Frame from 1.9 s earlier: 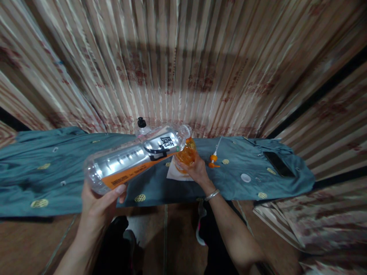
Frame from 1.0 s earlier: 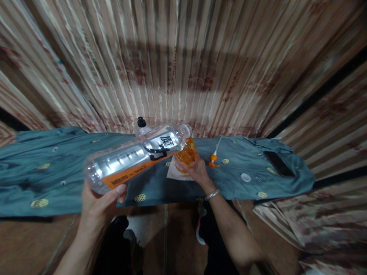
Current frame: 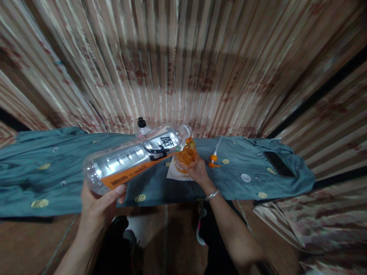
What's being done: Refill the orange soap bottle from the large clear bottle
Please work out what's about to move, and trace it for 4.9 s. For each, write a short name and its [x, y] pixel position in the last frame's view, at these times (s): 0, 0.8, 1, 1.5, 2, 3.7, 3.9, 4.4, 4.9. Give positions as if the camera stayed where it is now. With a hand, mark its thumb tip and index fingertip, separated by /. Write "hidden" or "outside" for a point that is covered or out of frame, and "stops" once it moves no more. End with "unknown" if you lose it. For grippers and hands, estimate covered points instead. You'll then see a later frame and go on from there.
left hand: [122, 183]/[109, 161] [122, 183]/[109, 161] [122, 184]/[111, 162] [122, 184]/[111, 162] [126, 185]/[115, 161] [129, 179]/[121, 164] [130, 181]/[119, 167] [130, 185]/[118, 167] [128, 187]/[114, 167]

